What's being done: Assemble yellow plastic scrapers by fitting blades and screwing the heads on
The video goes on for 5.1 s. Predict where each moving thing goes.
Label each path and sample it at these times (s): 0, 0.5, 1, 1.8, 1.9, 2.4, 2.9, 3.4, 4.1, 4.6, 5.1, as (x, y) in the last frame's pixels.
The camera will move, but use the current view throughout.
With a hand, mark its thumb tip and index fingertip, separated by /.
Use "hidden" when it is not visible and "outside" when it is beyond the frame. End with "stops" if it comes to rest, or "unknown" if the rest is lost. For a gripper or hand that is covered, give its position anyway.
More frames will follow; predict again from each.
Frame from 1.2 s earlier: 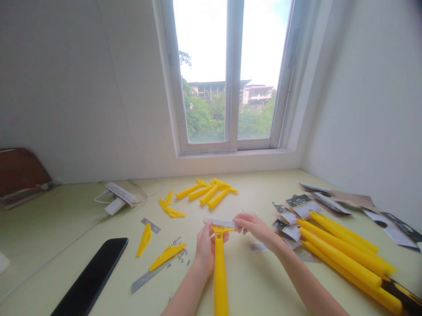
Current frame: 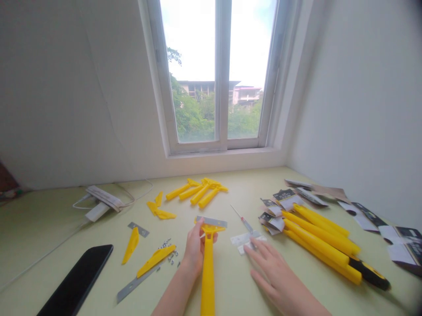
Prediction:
yellow scraper handle: (208, 270) (207, 268) (208, 266) (225, 262) (227, 262) (226, 261) (225, 261) (227, 262) (223, 263) (219, 264) (220, 266)
metal scraper blade: (212, 222) (210, 220) (206, 216) (212, 215) (214, 214) (217, 210) (215, 213) (216, 216) (214, 217) (212, 219) (213, 221)
shiny spare metal blade: (251, 246) (241, 242) (228, 233) stops
left hand: (205, 219)/(208, 221) (203, 218)/(206, 220) (201, 217)/(206, 217) (212, 220)/(218, 216) (209, 218)/(215, 214) (206, 217)/(213, 216) (206, 216)/(213, 217) (208, 218)/(215, 217) (205, 219)/(213, 217) (204, 219)/(210, 220) (205, 221)/(209, 220)
right hand: (257, 270)/(246, 249) (249, 260)/(238, 245) unknown

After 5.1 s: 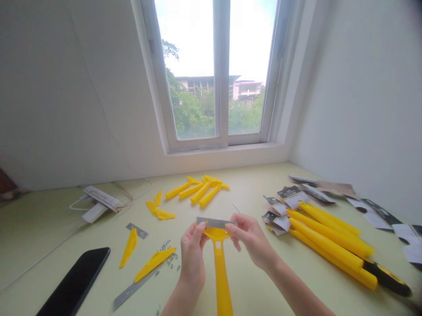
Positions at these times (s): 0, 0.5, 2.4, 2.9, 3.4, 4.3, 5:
yellow scraper handle: (222, 272) (214, 273) hidden (212, 279) stops
yellow scraper clamp plate: (165, 215) (165, 215) (158, 215) (232, 197) (218, 225) (216, 231) (214, 233)
left hand: (205, 223)/(210, 222) (211, 226)/(216, 230) unknown
right hand: (228, 224)/(233, 234) (224, 225)/(229, 235) (169, 221)/(167, 217) (238, 201)/(231, 199) (223, 225)/(224, 235) (222, 226)/(217, 225) (221, 228)/(218, 230)

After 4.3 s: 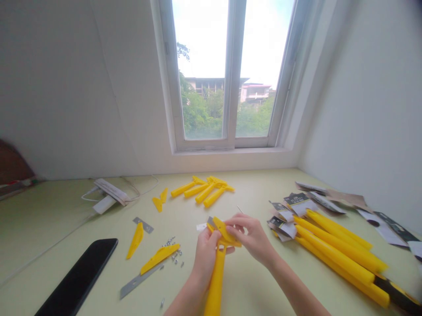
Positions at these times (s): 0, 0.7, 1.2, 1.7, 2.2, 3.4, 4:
left hand: (223, 230)/(226, 224) (223, 230)/(228, 223) (221, 235)/(227, 226) (217, 229)/(227, 230) (214, 226)/(226, 229) (219, 226)/(228, 227) (213, 219)/(224, 222)
right hand: (228, 227)/(223, 226) (228, 229)/(224, 230) (228, 229)/(225, 233) (227, 230)/(227, 233) (225, 228)/(227, 235) (226, 227)/(223, 225) (229, 227)/(236, 232)

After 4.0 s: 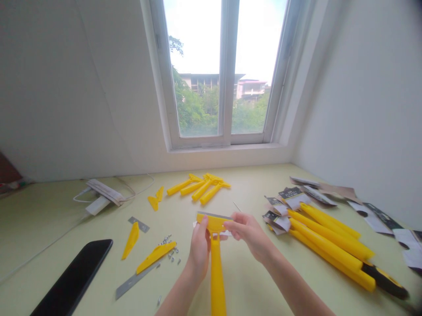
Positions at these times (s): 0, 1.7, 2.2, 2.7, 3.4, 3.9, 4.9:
yellow scraper clamp plate: (214, 222) hidden hidden (219, 227) (223, 232) (225, 232) hidden
right hand: (225, 223)/(232, 228) (182, 252)/(178, 253) (182, 253)/(177, 252) (212, 217)/(209, 218) (217, 226)/(215, 226) (219, 225)/(218, 219) (177, 259)/(171, 257)

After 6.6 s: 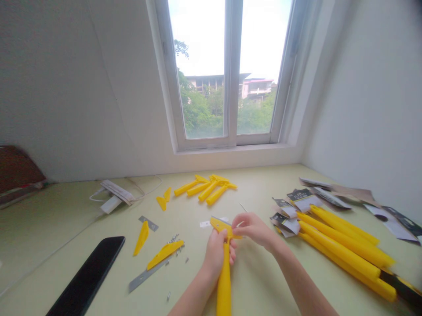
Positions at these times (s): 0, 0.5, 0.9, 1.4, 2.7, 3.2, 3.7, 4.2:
yellow scraper handle: (225, 275) (225, 276) (223, 273) (221, 273) (220, 297) (218, 303) (200, 254) (188, 246)
metal scraper blade: (222, 220) (222, 220) (221, 218) (221, 217) (227, 209) (223, 211) (207, 193) (203, 193)
yellow scraper clamp plate: (223, 227) (223, 227) (221, 224) (222, 224) (227, 216) (223, 218) hidden hidden
left hand: (228, 230)/(230, 232) (228, 230)/(230, 232) (226, 226)/(228, 230) (225, 224)/(228, 229) (224, 245)/(234, 219) (222, 241)/(231, 223) (209, 214)/(202, 206) (201, 212)/(197, 202)
right hand: (236, 233)/(232, 232) (236, 235)/(233, 234) (231, 229)/(229, 229) (231, 228)/(230, 231) (235, 219)/(234, 221) (230, 218)/(230, 222) (220, 227)/(215, 230) unknown

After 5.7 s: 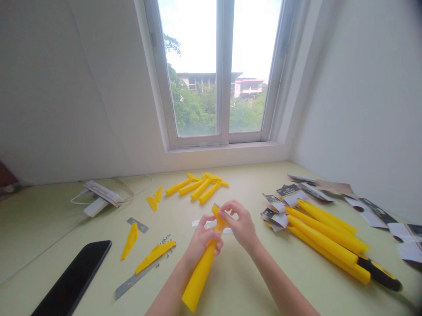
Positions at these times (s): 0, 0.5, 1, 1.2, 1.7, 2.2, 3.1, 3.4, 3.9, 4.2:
yellow scraper handle: (203, 266) (203, 266) (203, 265) (202, 266) (202, 266) (201, 257) (189, 251) stops
metal scraper blade: (218, 206) (217, 206) (218, 206) (217, 205) (218, 206) (215, 207) (206, 201) stops
small screwdriver: (240, 213) (240, 213) (240, 213) (240, 213) (240, 213) (240, 213) (227, 211) stops
left hand: (220, 232)/(214, 220) (220, 231)/(213, 219) (220, 231)/(213, 220) (221, 232)/(214, 219) (221, 234)/(214, 220) (213, 224)/(207, 213) (206, 220)/(199, 210) stops
right hand: (221, 213)/(221, 214) (220, 211)/(221, 216) (222, 213)/(220, 215) (223, 213)/(221, 215) (222, 214)/(222, 215) (239, 210)/(240, 209) (233, 212)/(234, 218) (231, 213)/(233, 218) (231, 212)/(230, 214) (231, 210)/(230, 214)

